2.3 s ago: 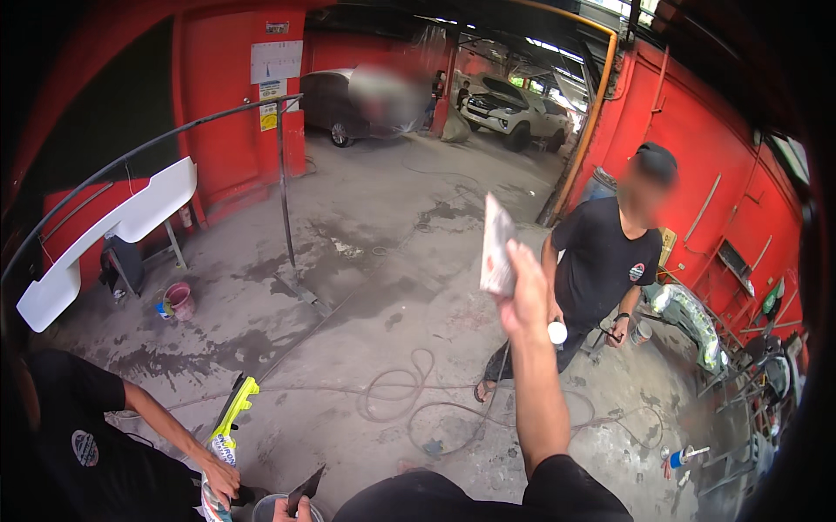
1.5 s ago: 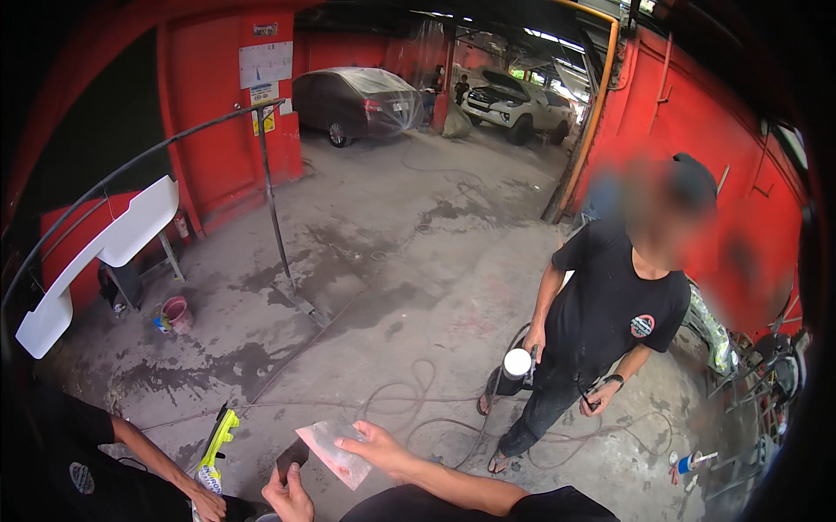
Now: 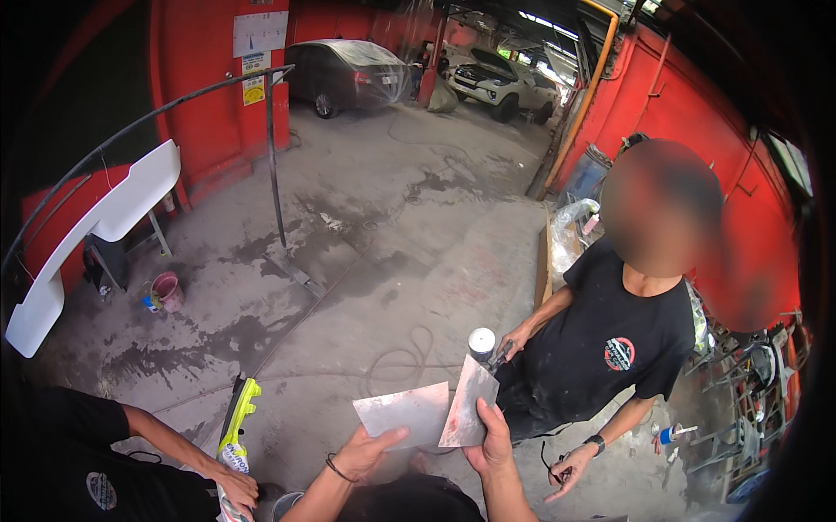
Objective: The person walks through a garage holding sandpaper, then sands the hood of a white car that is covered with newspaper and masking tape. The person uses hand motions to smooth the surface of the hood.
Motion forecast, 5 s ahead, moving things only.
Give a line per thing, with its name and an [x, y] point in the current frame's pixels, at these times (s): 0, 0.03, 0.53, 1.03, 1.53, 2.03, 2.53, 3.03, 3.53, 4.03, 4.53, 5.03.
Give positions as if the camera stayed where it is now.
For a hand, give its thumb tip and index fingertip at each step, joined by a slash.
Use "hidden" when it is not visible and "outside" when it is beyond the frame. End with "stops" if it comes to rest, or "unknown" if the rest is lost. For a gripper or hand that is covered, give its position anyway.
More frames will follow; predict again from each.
metal putty scraper with red stain: [469, 403] [469, 402] [426, 404] [397, 402] [410, 370] [368, 290] [418, 254] [421, 208] [454, 213] [494, 228] [552, 243] [597, 245]
metal putty scraper with pink edge: [404, 415] [399, 412] [339, 400] [330, 410] [357, 383] [326, 314] [385, 257] [390, 216] [415, 222] [465, 220] [566, 258] [611, 258]
left hand: [403, 431]/[407, 408] [401, 429]/[404, 407] [349, 415]/[347, 391] [341, 426]/[340, 406] [367, 400]/[369, 384] [346, 319]/[347, 313] [404, 269]/[405, 253] [400, 224]/[405, 220] [408, 224]/[420, 224] [464, 221]/[472, 219] [549, 235]/[551, 245] [595, 243]/[597, 248]
right hand: [480, 400]/[469, 390] [480, 400]/[469, 389] [428, 407]/[427, 394] [395, 405]/[397, 391] [401, 374]/[404, 362] [364, 293]/[368, 284] [411, 253]/[420, 251] [418, 203]/[428, 208] [453, 210]/[457, 217] [493, 233]/[493, 232] [558, 261]/[557, 261] [610, 253]/[615, 263]

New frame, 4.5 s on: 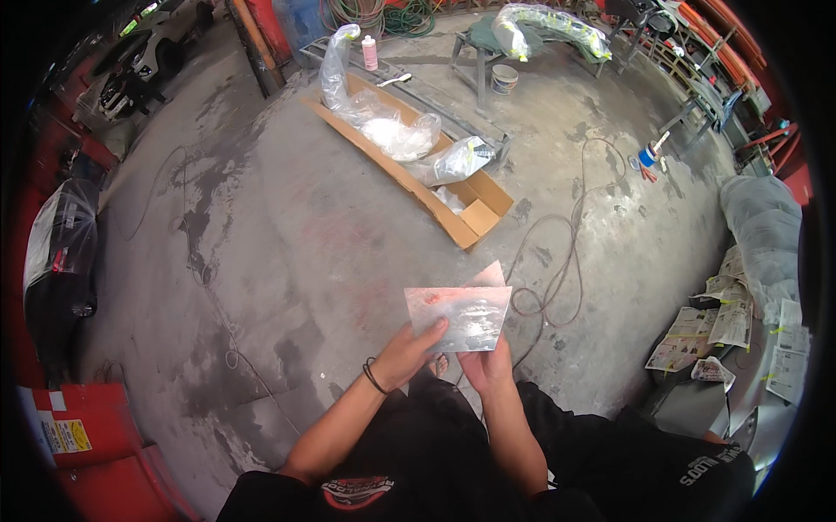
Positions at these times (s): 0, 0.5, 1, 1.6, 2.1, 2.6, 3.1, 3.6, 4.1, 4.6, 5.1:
metal putty scraper with red stain: [457, 317] [505, 171] [545, 144] [626, 157] [659, 156] [702, 152] [739, 185] [745, 229] [736, 258] [719, 294] [694, 358]
metal putty scraper with pink edge: [489, 275] [558, 178] [587, 153] [654, 171] [671, 167] [717, 182] [743, 206] [748, 245] [736, 263] [716, 305] [688, 364]
left hand: [438, 318]/[454, 306] [507, 180]/[509, 175] [554, 155]/[559, 151] [637, 173]/[634, 172] [658, 143]/[663, 171] [702, 155]/[704, 156] [740, 192]/[743, 193] [744, 227]/[743, 235] [737, 230]/[732, 224] unknown
right hand: [492, 313]/[482, 300] [552, 173]/[566, 172] [589, 146]/[599, 146] [651, 165]/[656, 167] [670, 159]/[672, 164] [722, 182]/[717, 182] [744, 201]/[745, 213] [750, 237]/[748, 254] [740, 259]/[734, 272] [722, 302]/[711, 316] [693, 363]/[680, 378]

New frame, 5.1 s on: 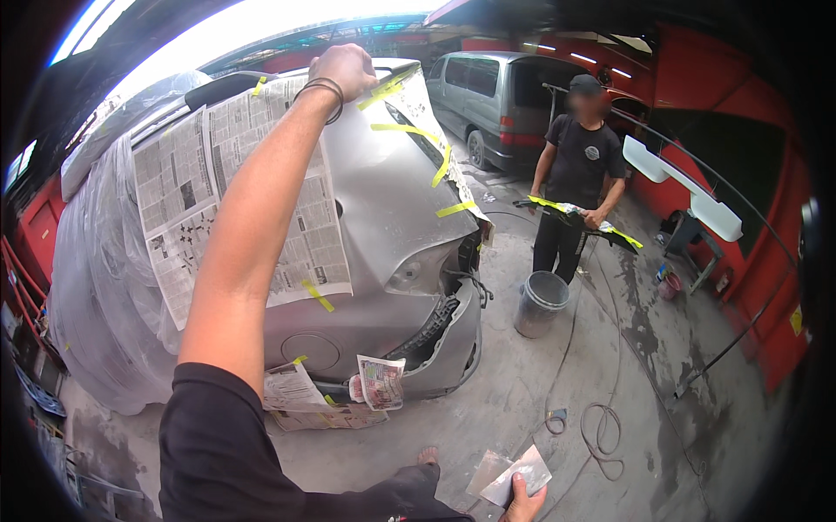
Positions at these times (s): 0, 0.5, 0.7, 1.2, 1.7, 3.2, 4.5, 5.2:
metal putty scraper with red stain: [486, 472] [539, 365] [538, 324] [544, 282] [530, 261] [366, 376] hidden outside
metal putty scraper with pink edge: [519, 476] [562, 366] [561, 317] [557, 270] [529, 242] [359, 336] [198, 489] outside
left hand: [375, 82]/[370, 77] [389, 62]/[389, 60] [397, 56]/[397, 59] [407, 55]/[405, 57] [425, 95]/[414, 97] [380, 390]/[353, 387] [227, 502]/[227, 500] outside
right hand: [519, 477]/[534, 466] [560, 363]/[569, 359] [560, 313]/[568, 313] [556, 267]/[559, 267] [531, 240]/[520, 239] [361, 339]/[349, 326] [201, 496]/[194, 485] outside

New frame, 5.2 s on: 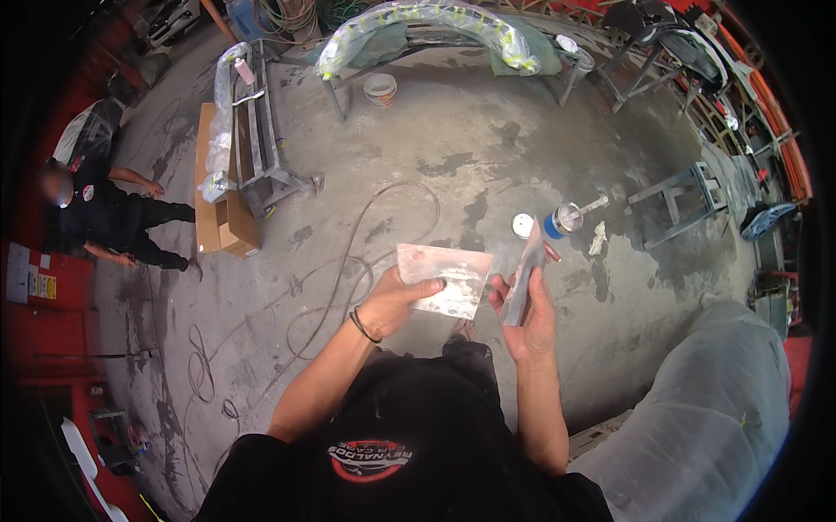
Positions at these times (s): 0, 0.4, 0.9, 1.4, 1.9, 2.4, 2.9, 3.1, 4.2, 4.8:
metal putty scraper with red stain: [444, 279] [517, 242] [653, 267] [715, 282] [725, 240] [725, 235] [659, 288] [620, 367] [625, 243] [570, 245]
metal putty scraper with pink edge: [522, 275] [568, 248] [670, 296] [742, 270] [736, 238] [735, 225] [707, 220] [711, 272] [656, 209] [618, 216]
left hand: [441, 282]/[445, 262] [522, 258]/[522, 241] [656, 323]/[655, 308] [717, 276]/[713, 278] [727, 236]/[725, 240] [725, 220]/[722, 229] [662, 288]/[653, 283] [620, 364]/[611, 363] [624, 253]/[613, 244] [571, 253]/[568, 252]
right hand: [534, 272]/[521, 262] [566, 248]/[578, 241] [672, 294]/[673, 289] [747, 277]/[747, 271] [739, 243]/[737, 237] [741, 238]/[738, 226] [712, 219]/[709, 220] [712, 260]/[711, 261] [660, 221]/[661, 215] [628, 219]/[624, 216]

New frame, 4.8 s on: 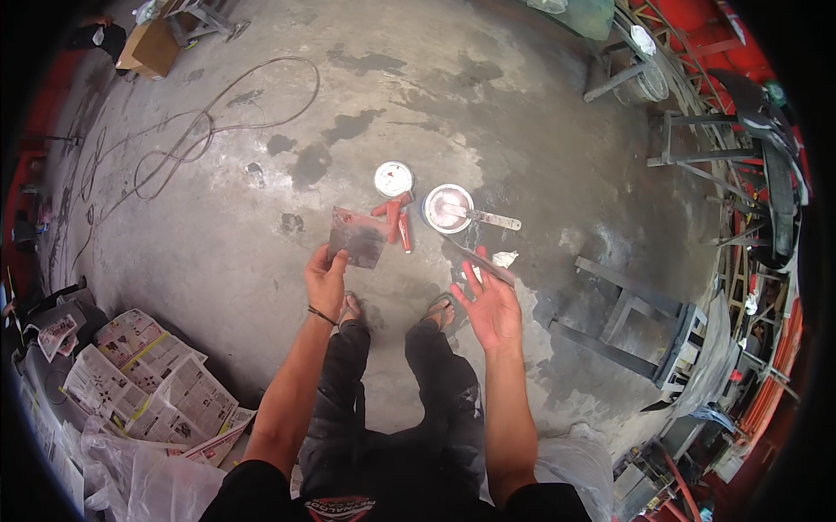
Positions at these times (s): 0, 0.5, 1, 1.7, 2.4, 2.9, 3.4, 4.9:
metal putty scraper with red stain: [357, 239] [375, 206] [403, 178] [418, 184] [466, 206] [455, 202] [454, 204] [363, 150]
metal putty scraper with pink edge: [481, 261] [486, 232] [501, 245] [500, 257] [533, 272] [544, 293] [554, 300] [438, 230]
long flat mixing stick: [485, 217] [485, 217] [485, 217] [497, 214] [522, 219] [529, 227] [536, 233] [482, 216]
left hand: [344, 250]/[345, 246] [354, 198]/[360, 192] [386, 178]/[394, 164] [410, 179]/[410, 170] [458, 198]/[464, 189] [448, 191]/[454, 185] [447, 194]/[454, 188] [344, 154]/[352, 140]
right hand: [493, 281]/[493, 270] [494, 232]/[496, 223] [499, 221]/[494, 231] [502, 214]/[513, 231] [544, 219]/[541, 244] [562, 235]/[552, 266] [573, 244]/[560, 265] [449, 209]/[450, 208]

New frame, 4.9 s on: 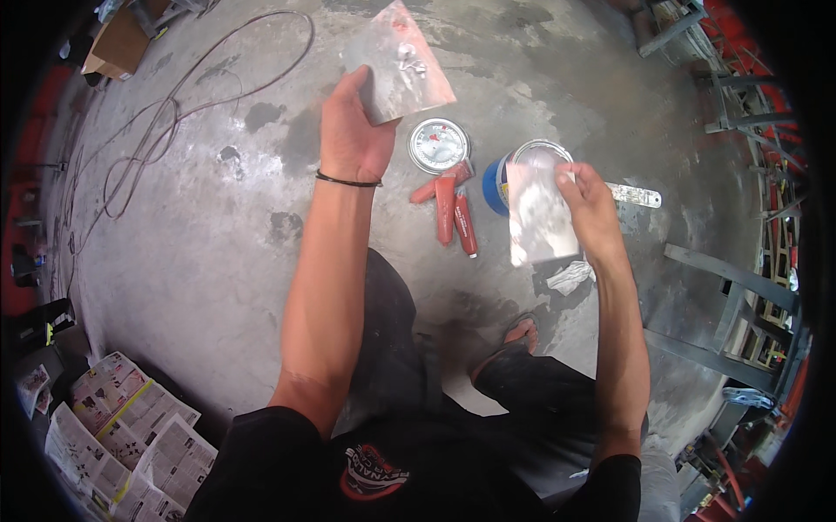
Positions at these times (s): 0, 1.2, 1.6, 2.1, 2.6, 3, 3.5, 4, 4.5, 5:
metal putty scraper with red stain: [400, 65] [330, 85] [458, 103] [497, 119] [500, 122] [506, 127] [361, 122] [224, 473] hidden hidden
metal putty scraper with pink edge: [541, 213] [370, 65] [404, 79] [440, 98] [442, 89] [454, 98] [297, 114] outside hidden hidden
red hardener tube: [445, 209] [466, 182] [557, 148] [585, 139] [556, 123] [568, 126] [491, 208] [223, 181] hidden hidden
left hand: [363, 70]/[376, 55] [295, 93]/[303, 74] [430, 88]/[443, 78] [474, 105]/[480, 101] [476, 105]/[482, 98] [485, 111]/[491, 104] [326, 128]/[335, 113] [205, 478]/[203, 445] unknown
right hand: [561, 173]/[556, 174] [450, 181]/[456, 152] [543, 122]/[532, 123] [555, 120]/[552, 121] [536, 130]/[539, 138] [551, 128]/[566, 133] [495, 186]/[494, 182] [373, 507]/[372, 464] unknown

